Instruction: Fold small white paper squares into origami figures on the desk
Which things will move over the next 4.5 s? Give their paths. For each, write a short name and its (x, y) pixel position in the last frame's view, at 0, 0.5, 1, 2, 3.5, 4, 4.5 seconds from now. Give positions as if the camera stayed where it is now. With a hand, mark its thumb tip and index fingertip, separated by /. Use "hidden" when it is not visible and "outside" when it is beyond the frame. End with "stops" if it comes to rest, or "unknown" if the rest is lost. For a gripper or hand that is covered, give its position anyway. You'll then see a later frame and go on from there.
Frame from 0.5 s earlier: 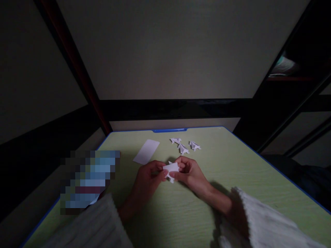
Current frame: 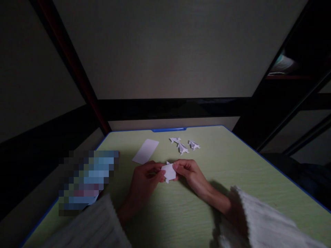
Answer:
white origami figure: (169, 172) (171, 173) (171, 174) (171, 175) (171, 171) (172, 173) (175, 177)
left hand: (166, 171)/(165, 168) (166, 174)/(170, 174) (166, 173)/(168, 173) (166, 174)/(168, 174) (170, 171)/(168, 182) (170, 174)/(169, 184) (173, 175)/(171, 188)
right hand: (172, 164)/(172, 175) (173, 165)/(173, 174) (172, 167)/(173, 177) (172, 166)/(173, 178) (168, 175)/(173, 175) (167, 174)/(173, 176) (171, 169)/(176, 178)

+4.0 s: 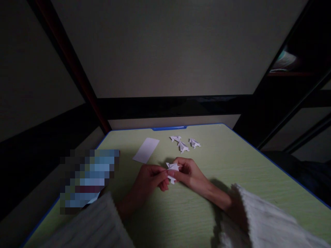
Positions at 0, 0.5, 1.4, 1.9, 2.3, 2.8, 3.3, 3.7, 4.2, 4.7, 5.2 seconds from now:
white origami figure: (172, 172) (175, 175) (175, 178) (173, 174) (169, 163) (169, 171) (169, 171) (170, 171) (169, 173) stops
left hand: (171, 172)/(170, 182) (174, 174)/(171, 186) (173, 177)/(169, 185) (168, 172)/(163, 182) (168, 169)/(167, 170) (168, 169)/(169, 174) (166, 166)/(168, 173) (166, 167)/(169, 172) (165, 166)/(168, 171) (167, 166)/(168, 176) (168, 165)/(168, 174)
right hand: (168, 172)/(173, 174) (172, 167)/(177, 176) (170, 173)/(175, 178) (169, 169)/(173, 172) (170, 171)/(176, 166) (167, 173)/(172, 168) (169, 171)/(171, 168) (170, 169)/(169, 168) (171, 171)/(169, 175) stops

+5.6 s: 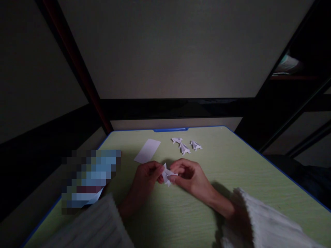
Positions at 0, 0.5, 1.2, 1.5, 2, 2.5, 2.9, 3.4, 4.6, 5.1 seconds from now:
white origami figure: (168, 175) (170, 181) (166, 176) (168, 175) (166, 176) (166, 174) (166, 175) (166, 175) (167, 175) (167, 168)
left hand: (166, 168)/(164, 177) (168, 173)/(167, 182) (167, 170)/(165, 177) (170, 172)/(168, 178) (169, 174)/(167, 178) (169, 172)/(168, 174) (168, 173)/(168, 171) (168, 172)/(166, 172) (168, 169)/(167, 169) (170, 174)/(167, 184)
right hand: (170, 177)/(170, 173) (169, 179)/(171, 184) (167, 177)/(169, 181) (167, 183)/(170, 180) (167, 175)/(170, 181) (168, 173)/(171, 180) (167, 174)/(171, 181) (167, 173)/(171, 180) (170, 172)/(174, 179) (170, 169)/(174, 176)

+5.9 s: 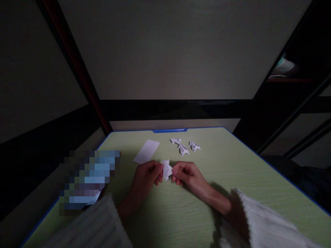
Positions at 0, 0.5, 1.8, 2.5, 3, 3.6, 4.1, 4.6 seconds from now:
white origami figure: (167, 169) (172, 159) (186, 143) stops
left hand: (164, 165)/(162, 177) (163, 166)/(163, 172) (165, 168)/(164, 174) (149, 161)/(146, 152) (147, 161)/(148, 160) (147, 160)/(147, 163) (144, 159)/(146, 160) (141, 161)/(149, 149)
right hand: (170, 169)/(173, 179) (178, 158)/(182, 165) (193, 143)/(193, 145) (170, 178)/(178, 189) stops

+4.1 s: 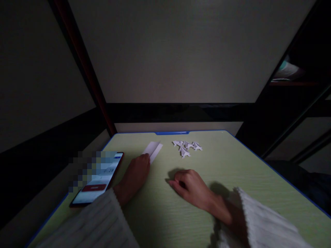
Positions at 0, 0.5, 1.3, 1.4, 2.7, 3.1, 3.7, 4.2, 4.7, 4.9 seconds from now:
white paper sheet: (150, 152) (150, 151) (152, 152) (151, 152) (176, 159) (183, 182) (172, 195) (176, 185) (179, 179) (177, 179)
left hand: (147, 160)/(149, 161) (144, 161)/(152, 151) (150, 162)/(152, 161) (148, 163)/(152, 159) (170, 175)/(164, 175) (169, 179)/(171, 174) (169, 176)/(164, 182) (175, 186)/(171, 186) (171, 177)/(176, 181) (175, 180)/(177, 184)
right hand: (171, 181)/(179, 192) (171, 181)/(178, 192) (171, 181)/(179, 192) (171, 181)/(179, 192) (190, 193)/(184, 176) (193, 200)/(185, 193) (185, 226)/(175, 218) (182, 186)/(189, 191) (183, 180)/(190, 188) (183, 181)/(189, 187)

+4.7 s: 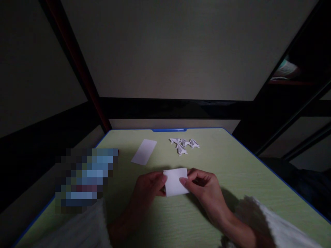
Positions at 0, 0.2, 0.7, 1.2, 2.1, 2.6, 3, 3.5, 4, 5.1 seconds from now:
white paper sheet: (176, 182) (175, 182) (173, 182) (174, 182) (173, 183) (173, 182) (173, 182) (178, 184) (174, 185) (180, 190)
left hand: (168, 176)/(172, 180) (172, 180)/(174, 183) (169, 178)/(171, 186) (169, 176)/(170, 188) (167, 176)/(164, 189) (167, 175)/(165, 189) (166, 176)/(165, 190) (173, 186)/(171, 201) (172, 183)/(172, 200) (177, 192)/(179, 212)
right hand: (180, 180)/(187, 187) (180, 180)/(186, 186) (179, 181)/(186, 187) (178, 181)/(185, 187) (177, 182)/(185, 189) (178, 181)/(184, 188) (177, 182)/(185, 187) (183, 176)/(196, 174) (176, 186)/(185, 169) (185, 172)/(190, 185)

